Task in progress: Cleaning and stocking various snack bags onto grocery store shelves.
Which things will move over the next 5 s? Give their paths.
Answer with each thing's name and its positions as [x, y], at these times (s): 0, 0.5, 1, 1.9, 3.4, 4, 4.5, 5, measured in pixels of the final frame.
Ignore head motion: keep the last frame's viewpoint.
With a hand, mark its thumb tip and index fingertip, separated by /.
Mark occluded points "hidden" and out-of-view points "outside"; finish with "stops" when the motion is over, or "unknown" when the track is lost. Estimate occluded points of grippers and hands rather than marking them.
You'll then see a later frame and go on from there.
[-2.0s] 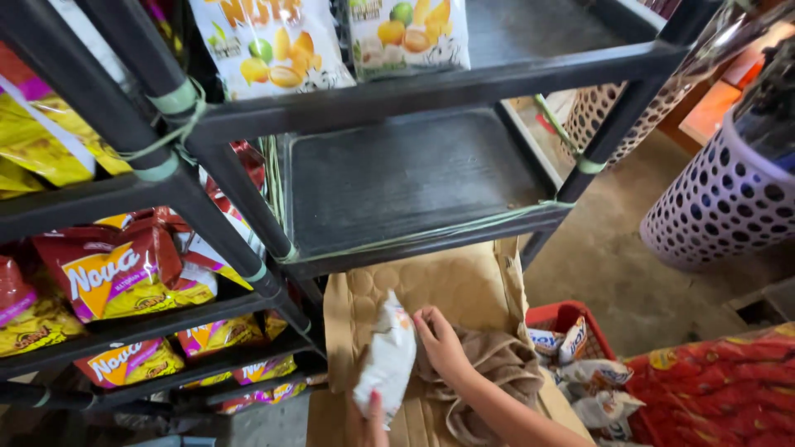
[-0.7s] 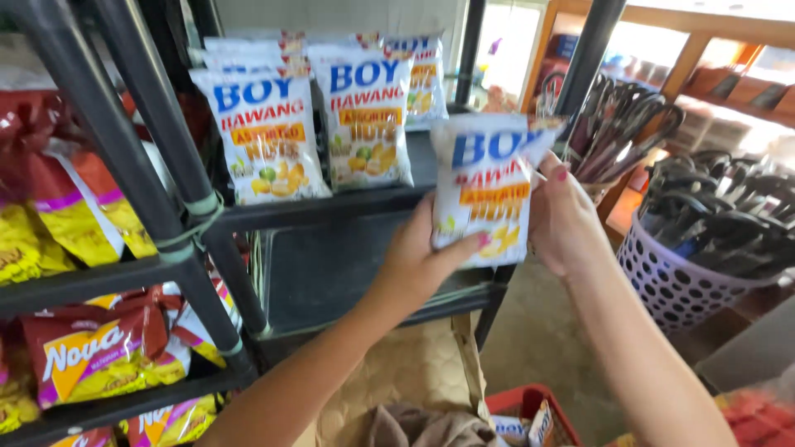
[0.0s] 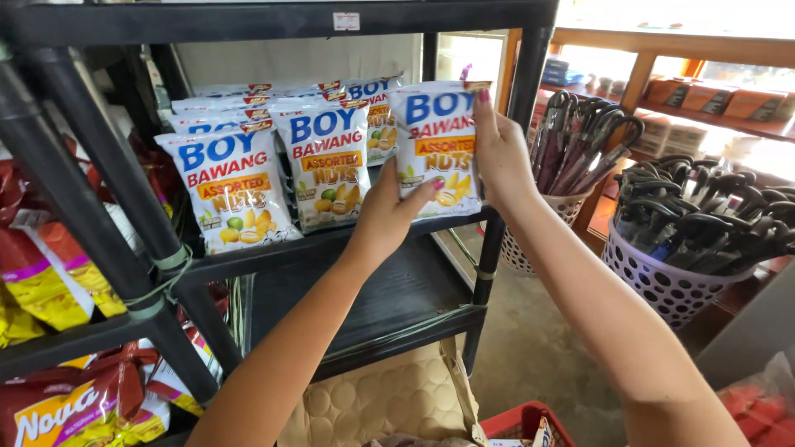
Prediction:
white Boy Bawang nut bag: [440, 149] [429, 106] [399, 103] [385, 110] [342, 152] stops
white Boy Bawang nut bag: [327, 165] [327, 165] [327, 165] [327, 165] [327, 165] [339, 161] [346, 159] [346, 162]
left hand: [446, 182]/[415, 159] [441, 136]/[395, 112] [412, 134]/[379, 111] [410, 130]/[368, 122] [360, 203]/[299, 166] [309, 152]/[285, 150] [310, 146]/[302, 153] [304, 134]/[287, 132]
right hand: [479, 93]/[458, 137] [438, 130]/[450, 112] [408, 128]/[423, 123] [415, 126]/[399, 128] [410, 208]/[415, 165] [328, 198]/[323, 158] [330, 177]/[333, 158] [338, 165]/[336, 153]

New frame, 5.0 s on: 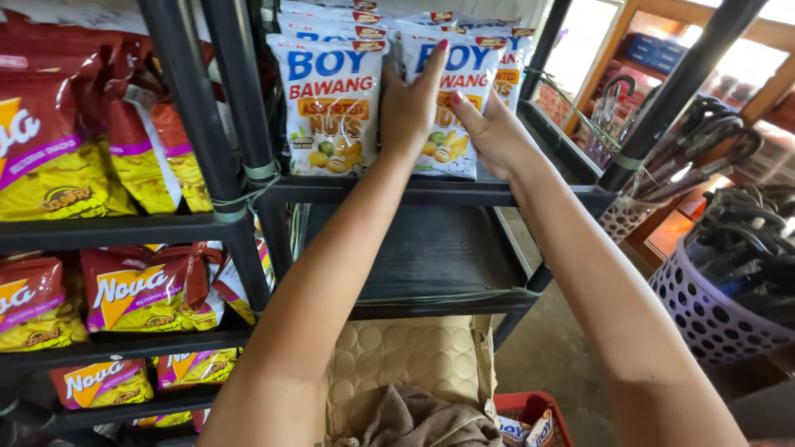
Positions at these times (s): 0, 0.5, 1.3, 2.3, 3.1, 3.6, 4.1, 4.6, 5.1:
white Boy Bawang nut bag: [451, 102] [445, 100] [445, 94] hidden hidden hidden [460, 132] [460, 132] hidden
white Boy Bawang nut bag: hidden hidden hidden hidden outside outside [613, 435] outside [446, 398]
left hand: [441, 53]/[409, 50] [439, 133]/[411, 57] [377, 150]/[366, 48] [659, 364]/[667, 317] outside outside/[577, 429] [592, 399]/[615, 424] [456, 422]/[468, 408] [350, 419]/[412, 373]
right hand: [454, 100]/[451, 88] [468, 86]/[461, 77] [449, 109]/[444, 104] [699, 389]/[747, 348] outside outside [667, 436]/[657, 430] outside/[506, 418] [469, 405]/[471, 391]

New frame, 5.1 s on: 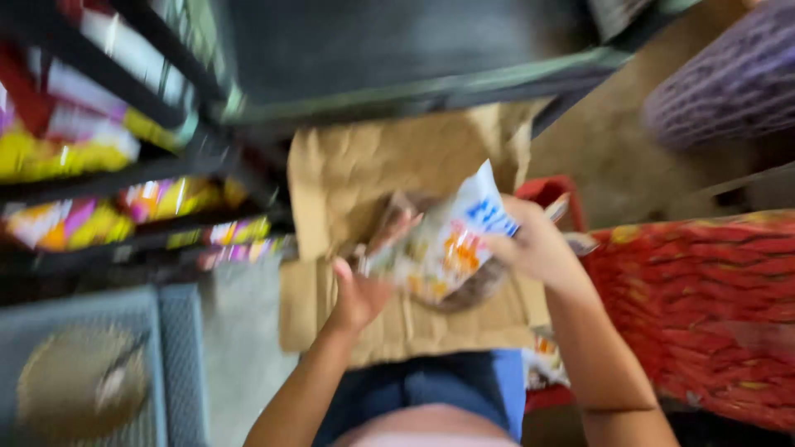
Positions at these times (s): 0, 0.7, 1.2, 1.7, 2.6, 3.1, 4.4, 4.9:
white Boy Bawang nut bag: [445, 242] [431, 239] [384, 235] [392, 247] [392, 255] [397, 252] [389, 257] [388, 258]
brown cloth: [453, 273] [453, 273] [465, 248] [443, 228] [462, 223] stops
left hand: [325, 269]/[404, 214] [395, 255]/[388, 248] [370, 257]/[363, 251] [403, 272]/[386, 254] [404, 273]/[387, 258] [405, 272]/[391, 258] [357, 241]/[391, 247] [356, 243]/[388, 247]
right hand: [472, 249]/[476, 234] [461, 187]/[462, 200] [454, 269]/[456, 258] [437, 230]/[445, 219] [377, 207]/[389, 199] [383, 204]/[394, 198] [377, 210]/[389, 204] [375, 212]/[382, 203]

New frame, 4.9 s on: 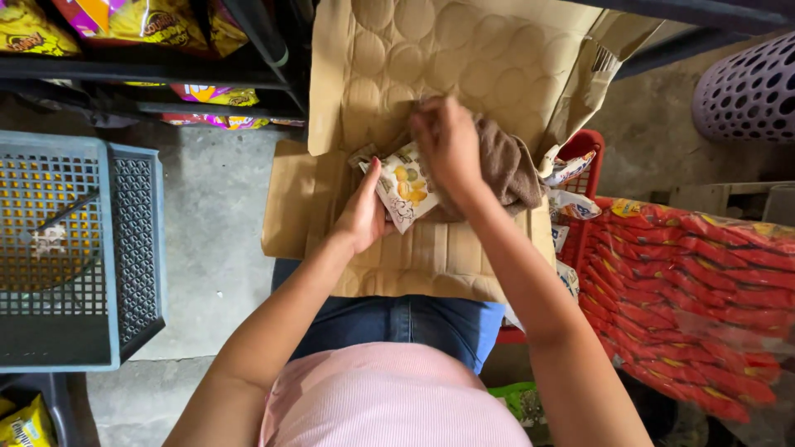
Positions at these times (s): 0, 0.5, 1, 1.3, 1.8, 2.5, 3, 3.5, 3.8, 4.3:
white Boy Bawang nut bag: [407, 183] [422, 152] [403, 183] [410, 178] [412, 184] [430, 153] [391, 158] [373, 151] [385, 159] [381, 170]
brown cloth: [501, 161] [483, 177] [500, 167] [507, 164] [505, 161] [525, 156] [510, 165] [492, 164] [497, 163] [483, 157]
left hand: [376, 155]/[408, 168] [369, 162]/[393, 184] [375, 150]/[410, 168] [379, 153]/[414, 168] [383, 159]/[420, 171] [392, 200]/[431, 180] [355, 195]/[348, 185] [358, 152]/[339, 139] [357, 152]/[358, 152] [361, 149]/[357, 146]
right hand: [410, 122]/[423, 114] [378, 197]/[389, 198] [402, 150]/[423, 153] [429, 113]/[441, 102] [415, 121]/[418, 108] [589, 81]/[593, 77] [421, 115]/[443, 108] [403, 169]/[422, 140] [429, 131]/[445, 116] [387, 132]/[402, 119]

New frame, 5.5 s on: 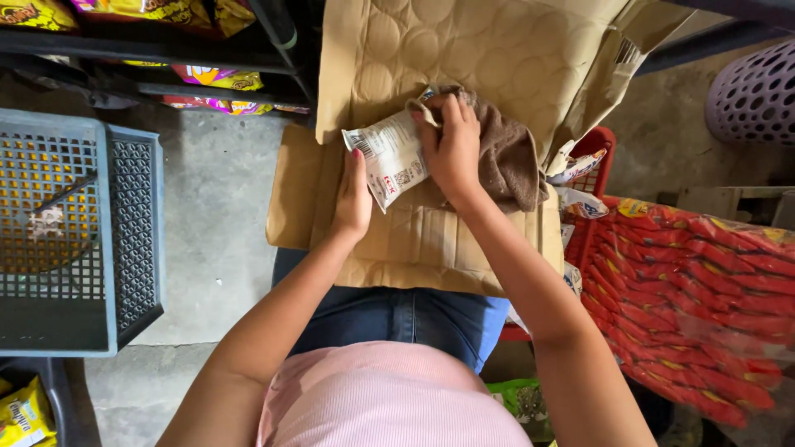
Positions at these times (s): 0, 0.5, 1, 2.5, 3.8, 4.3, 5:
white Boy Bawang nut bag: [390, 155] [395, 146] [422, 113] [396, 160] [396, 156] [396, 142] [394, 135]
left hand: [364, 144]/[362, 139] [364, 149]/[371, 134] [338, 153]/[374, 139] [387, 155]/[383, 144] [384, 151]/[376, 147] [376, 144]/[372, 141] [374, 133]/[362, 122]
right hand: [414, 123]/[429, 111] [398, 175]/[411, 170] [365, 164]/[361, 138] [415, 104]/[430, 99] [424, 110]/[437, 106] [416, 169]/[423, 159] [417, 163]/[422, 161]

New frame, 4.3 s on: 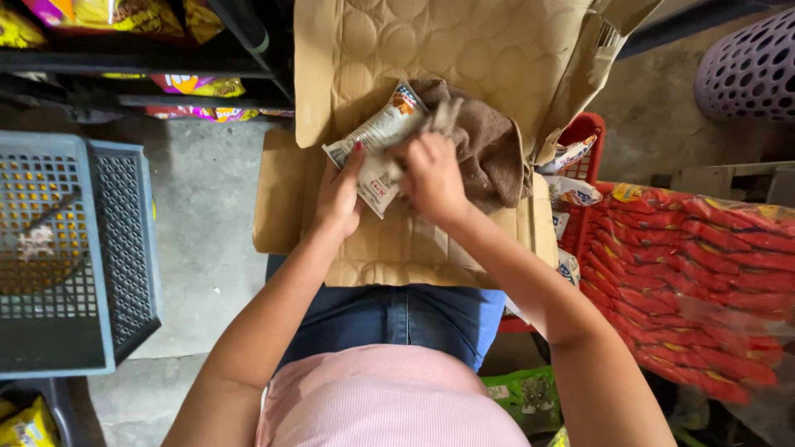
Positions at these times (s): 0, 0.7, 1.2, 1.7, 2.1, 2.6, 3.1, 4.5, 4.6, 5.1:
white Boy Bawang nut bag: [379, 144] [375, 137] [414, 182] [440, 108] [442, 103] [445, 151] [431, 146] [398, 164] [406, 162] [411, 165]
brown cloth: [479, 144] [492, 140] [522, 140] [529, 157] [521, 162] [504, 169] [530, 160] [518, 160] [527, 158] [531, 160]
left hand: [358, 148]/[356, 145] [354, 137]/[343, 126] [402, 105]/[401, 132] [444, 73]/[435, 94] [432, 81]/[440, 99] [412, 113]/[439, 106] [402, 76]/[396, 64] [378, 117]/[397, 130] [381, 120]/[404, 135] [376, 119]/[411, 136]
right hand: [400, 169]/[405, 158] [397, 163]/[404, 160] [439, 130]/[447, 123] [422, 135]/[430, 119] [417, 137]/[416, 124] [462, 81]/[466, 85] [472, 99]/[462, 95] [414, 144]/[418, 116] [434, 111]/[444, 96] [443, 113]/[447, 102]

